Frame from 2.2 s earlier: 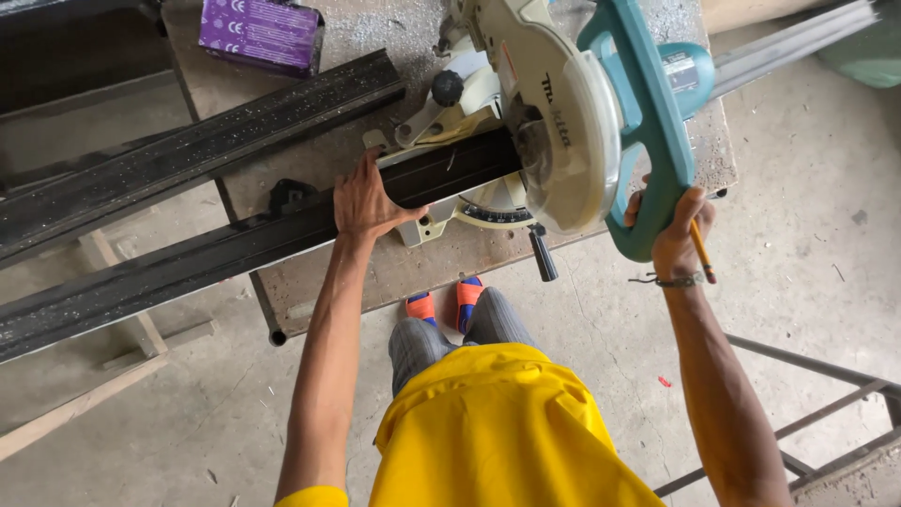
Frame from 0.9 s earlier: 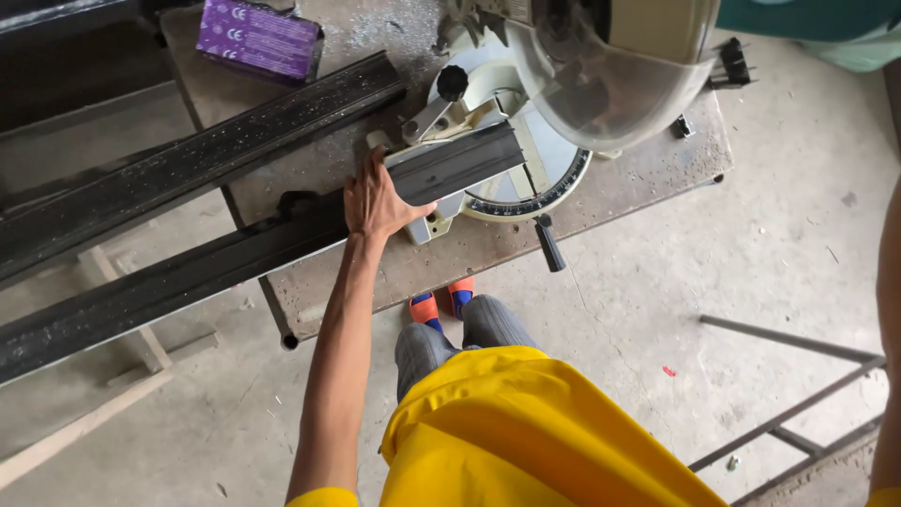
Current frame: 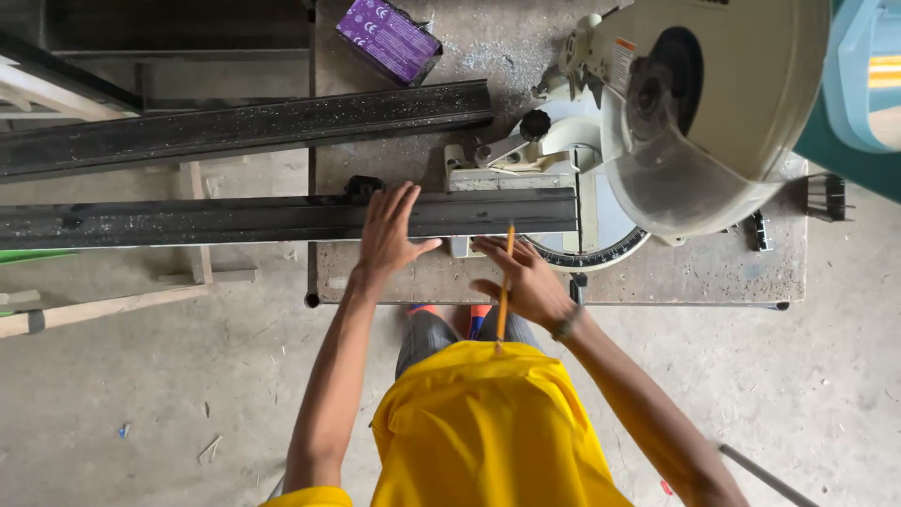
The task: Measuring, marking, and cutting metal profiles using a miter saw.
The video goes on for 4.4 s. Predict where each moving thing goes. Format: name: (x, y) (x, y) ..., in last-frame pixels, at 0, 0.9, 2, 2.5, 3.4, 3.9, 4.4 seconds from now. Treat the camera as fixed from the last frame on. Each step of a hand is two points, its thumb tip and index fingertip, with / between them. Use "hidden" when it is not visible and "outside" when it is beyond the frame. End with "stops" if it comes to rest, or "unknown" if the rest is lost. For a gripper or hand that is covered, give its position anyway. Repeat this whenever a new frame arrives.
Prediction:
black metal profile: (282, 220) (221, 241) (141, 161) (237, 82) (195, 65) (238, 52) (238, 52)
black metal profile: (239, 130) (239, 130) (239, 130) (239, 130) (239, 130) (191, 150) (189, 247)
orange pencil: (504, 286) (427, 265) (264, 125) (428, 50) (425, 29) (307, 130) (258, 233)
left hand: (440, 243)/(418, 186) (64, 244)/(87, 247) outside (38, 87)/(24, 115) (155, 73)/(147, 85) (127, 171)/(139, 110) (99, 278)/(103, 218)
right hand: (471, 285)/(472, 245) (414, 268)/(402, 218) (241, 152)/(222, 85) (427, 66)/(407, 12) (400, 58)/outside (292, 153)/(273, 90) (233, 246)/(230, 197)

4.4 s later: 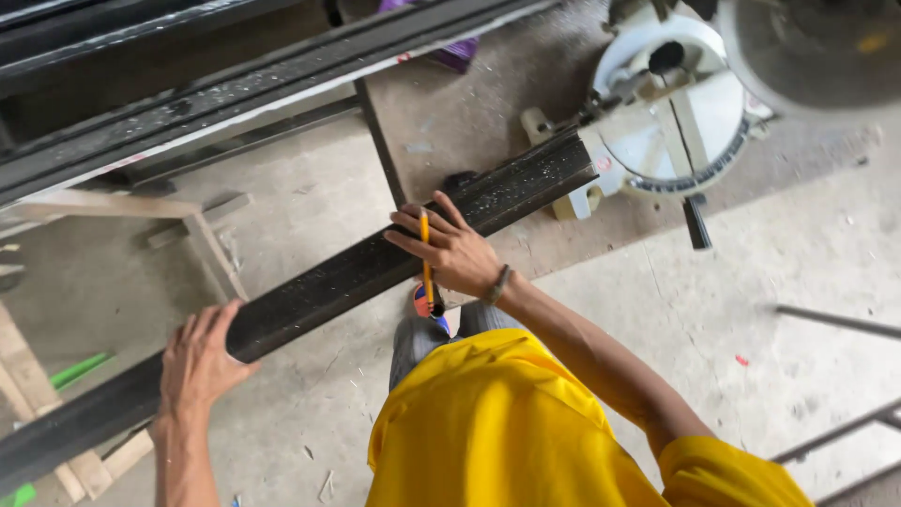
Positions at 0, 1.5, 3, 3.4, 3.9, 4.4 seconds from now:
black metal profile: (303, 303) (497, 198) (503, 218) (555, 199) (641, 185) (641, 185)
orange pencil: (427, 261) (763, 166) (744, 169) (733, 172) (805, 174) (660, 261)
black tape measure: (459, 184) (459, 184) (459, 184) (452, 181) (475, 165) (638, 271)
left hand: (258, 363)/(238, 303) (497, 230)/(499, 169) (535, 236)/(520, 170) (477, 191)/(424, 175) (516, 160)/(460, 152) (661, 281)/(617, 251)
right hand: (406, 282)/(389, 235) (744, 156)/(762, 136) (743, 148)/(766, 127) (731, 151)/(753, 140) (778, 165)/(790, 142) (660, 305)/(628, 238)

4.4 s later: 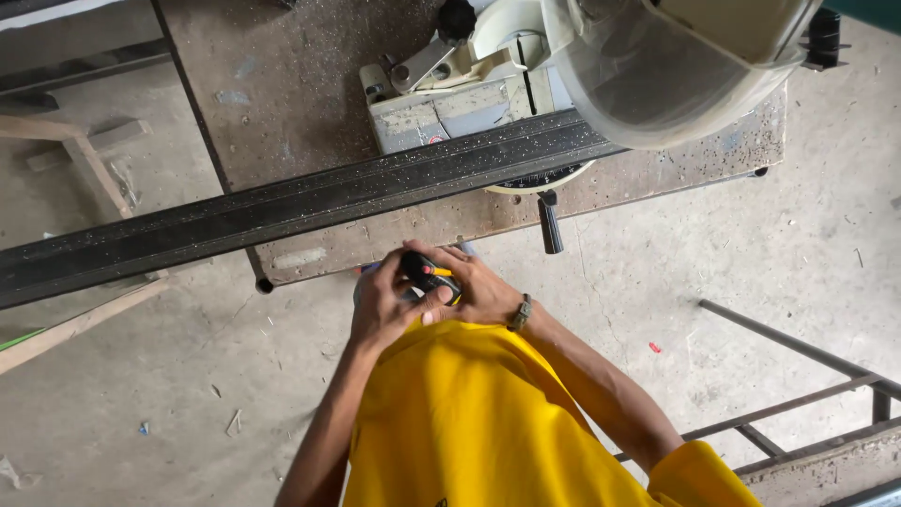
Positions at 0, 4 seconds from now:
orange pencil: (439, 272) (604, 160)
black tape measure: (427, 277) (607, 182)
left hand: (445, 293)/(419, 251) (165, 268)/(175, 264)
right hand: (422, 323)/(412, 241) (629, 180)/(593, 151)

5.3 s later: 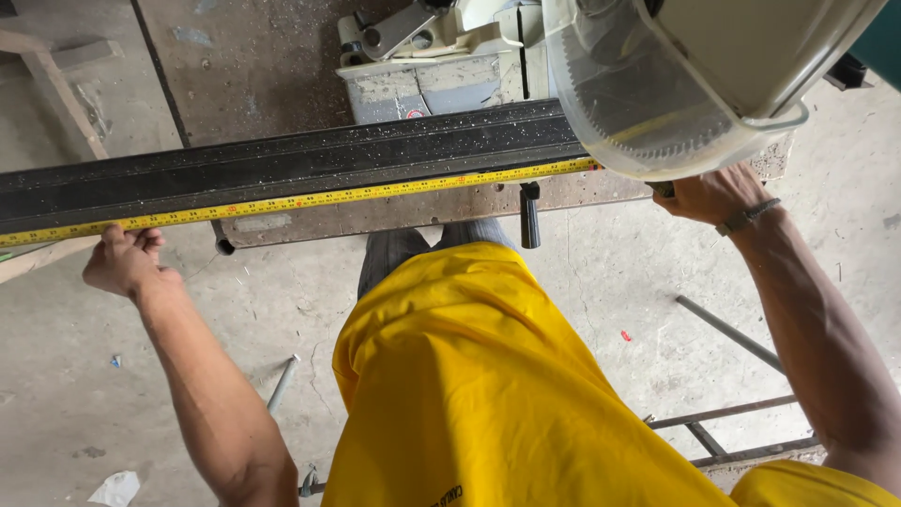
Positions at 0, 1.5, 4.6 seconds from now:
black metal profile: (317, 162) (317, 162) (274, 119)
orange pencil: hidden (309, 269) outside
black tape measure: (659, 184) (362, 262) (266, 71)
left hand: (124, 231)/(127, 240) (275, 260)/(299, 226) (402, 149)/(342, 86)
right hand: (657, 177)/(657, 161) (326, 298)/(309, 238) outside

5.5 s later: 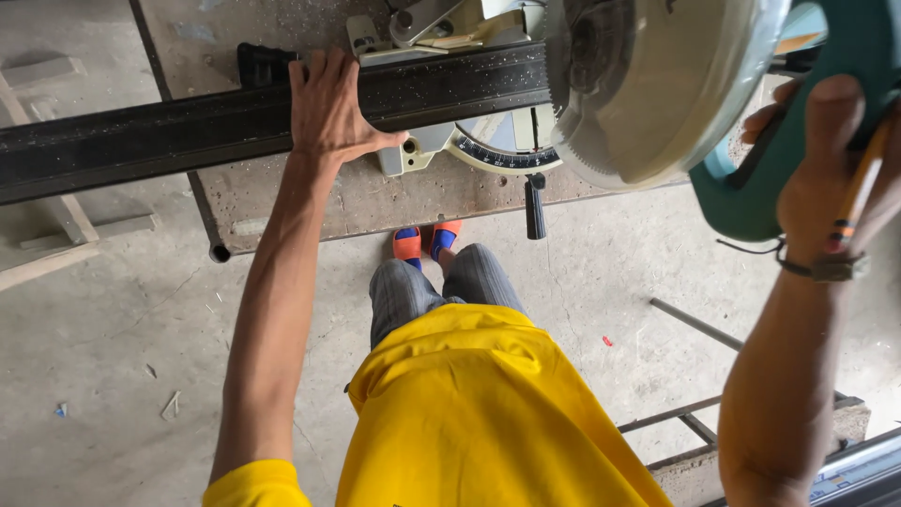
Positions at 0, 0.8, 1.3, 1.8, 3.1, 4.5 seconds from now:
black metal profile: (275, 121) (292, 118) (304, 113) (286, 121) (273, 118) (255, 122)
Makita miter saw: (655, 85) hidden hidden (678, 73) (653, 89) (683, 66)
orange pencil: (862, 183) hidden hidden hidden (813, 177) hidden
left hand: (407, 140)/(351, 76) (504, 163)/(506, 111) (524, 148)/(542, 109) (410, 141)/(349, 65) (417, 134)/(354, 73) (417, 137)/(362, 58)

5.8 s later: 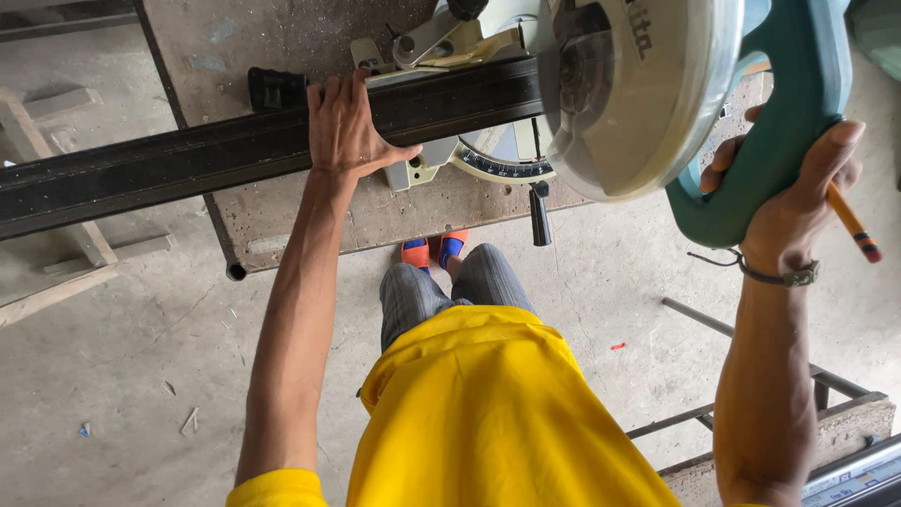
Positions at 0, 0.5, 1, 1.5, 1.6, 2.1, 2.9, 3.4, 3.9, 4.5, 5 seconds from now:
black metal profile: (275, 144) (274, 143) (273, 142) (274, 143) (273, 142) (270, 143) (265, 142) (257, 142) (250, 145) (247, 144) (240, 147)
Makita miter saw: (641, 92) (641, 91) (650, 95) (645, 98) (644, 97) (640, 92) (636, 91) (636, 87) (631, 86) (625, 83) (614, 83)
orange pencil: (849, 220) (846, 220) (876, 199) (858, 217) (857, 218) (851, 219) (839, 225) (833, 225) (819, 229) (806, 233) (786, 237)
right hand: (855, 130)/(747, 121) (855, 130)/(745, 120) (877, 114)/(763, 107) (862, 125)/(749, 119) (861, 125)/(748, 120) (854, 130)/(746, 121) (849, 135)/(740, 124) (845, 137)/(737, 127) (834, 143)/(730, 132) (821, 150)/(722, 132) (801, 157)/(710, 141)

